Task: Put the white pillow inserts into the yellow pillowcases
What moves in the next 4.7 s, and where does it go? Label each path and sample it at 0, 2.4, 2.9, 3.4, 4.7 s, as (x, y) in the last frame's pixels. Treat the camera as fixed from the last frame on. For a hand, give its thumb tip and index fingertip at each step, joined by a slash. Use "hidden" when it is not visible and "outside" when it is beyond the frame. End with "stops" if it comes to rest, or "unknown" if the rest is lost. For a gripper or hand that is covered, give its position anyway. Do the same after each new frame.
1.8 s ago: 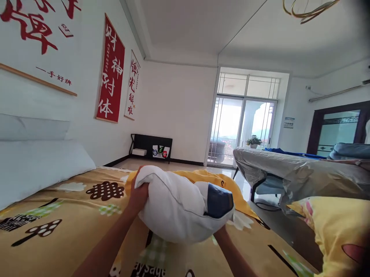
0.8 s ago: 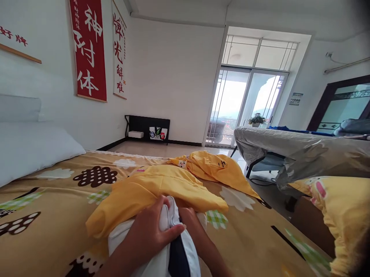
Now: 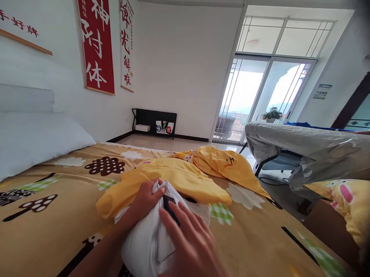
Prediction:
white pillow insert: (155, 231) (159, 224) (161, 219) (158, 223) (178, 220)
yellow pillowcase: (165, 175) (165, 175) (173, 173) (162, 172) (143, 175)
left hand: (166, 186)/(164, 191) (114, 165)/(116, 168) (145, 185)/(148, 175) (138, 182)/(138, 181) (150, 198)/(153, 191)
right hand: (162, 238)/(161, 211) (147, 254)/(136, 241) (166, 242)/(145, 226) (181, 216)/(161, 201) (189, 196)/(190, 193)

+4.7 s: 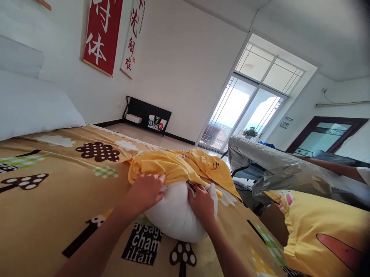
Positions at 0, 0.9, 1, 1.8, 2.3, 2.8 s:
white pillow insert: (178, 209) (175, 199) (176, 199) (186, 200) (173, 206) (187, 196)
yellow pillowcase: (165, 167) (168, 162) (169, 162) (158, 169) (163, 167) (156, 170)
left hand: (162, 187)/(163, 182) (150, 175)/(153, 176) (145, 174)/(148, 173) (169, 184)/(174, 180) (163, 183)/(163, 182) (179, 190)/(177, 193)
right hand: (191, 190)/(189, 188) (178, 188)/(184, 176) (181, 187)/(187, 175) (165, 201)/(163, 188) (169, 195)/(164, 183) (159, 197)/(162, 188)

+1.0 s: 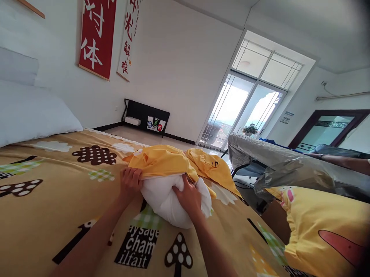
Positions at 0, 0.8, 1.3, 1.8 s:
white pillow insert: (171, 199) (181, 199) (168, 205) (182, 195)
yellow pillowcase: (163, 162) (152, 169) (157, 167) (150, 170)
left hand: (138, 174)/(142, 174) (162, 183)/(168, 179) (156, 183)/(157, 182) (173, 189)/(172, 193)
right hand: (176, 186)/(182, 174) (160, 201)/(158, 188) (164, 195)/(159, 183) (154, 197)/(157, 188)

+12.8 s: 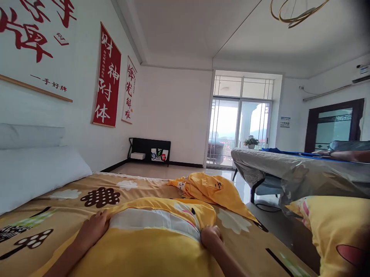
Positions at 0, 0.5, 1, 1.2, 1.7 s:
white pillow insert: (151, 222) (148, 227) (144, 220) (144, 219) (151, 224)
yellow pillowcase: (149, 242) (139, 241) (142, 240) (139, 242) (150, 245)
left hand: (109, 219)/(111, 218) (184, 255)/(186, 247) (188, 236)/(185, 237) (199, 244)/(198, 242) (204, 229)/(205, 229)

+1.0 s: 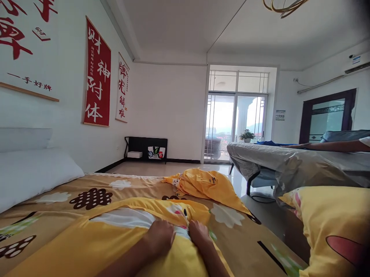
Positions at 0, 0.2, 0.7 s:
white pillow insert: (130, 221) (130, 220) (138, 225)
yellow pillowcase: (127, 242) (124, 245) (136, 247)
left hand: (175, 235)/(172, 236) (186, 242)/(186, 240) (194, 226)/(195, 225)
right hand: (193, 226)/(189, 227) (200, 219)/(195, 215) (210, 216)/(201, 207)

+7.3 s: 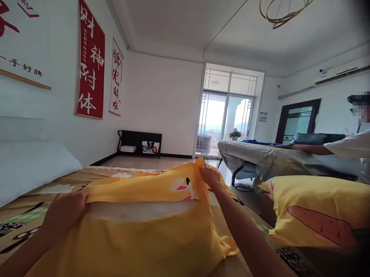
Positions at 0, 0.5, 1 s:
white pillow insert: (138, 213) (125, 205) (143, 213)
yellow pillowcase: (139, 231) (128, 234) (145, 238)
right hand: (201, 169)/(204, 167) (207, 205)/(207, 210) (207, 210)/(202, 195)

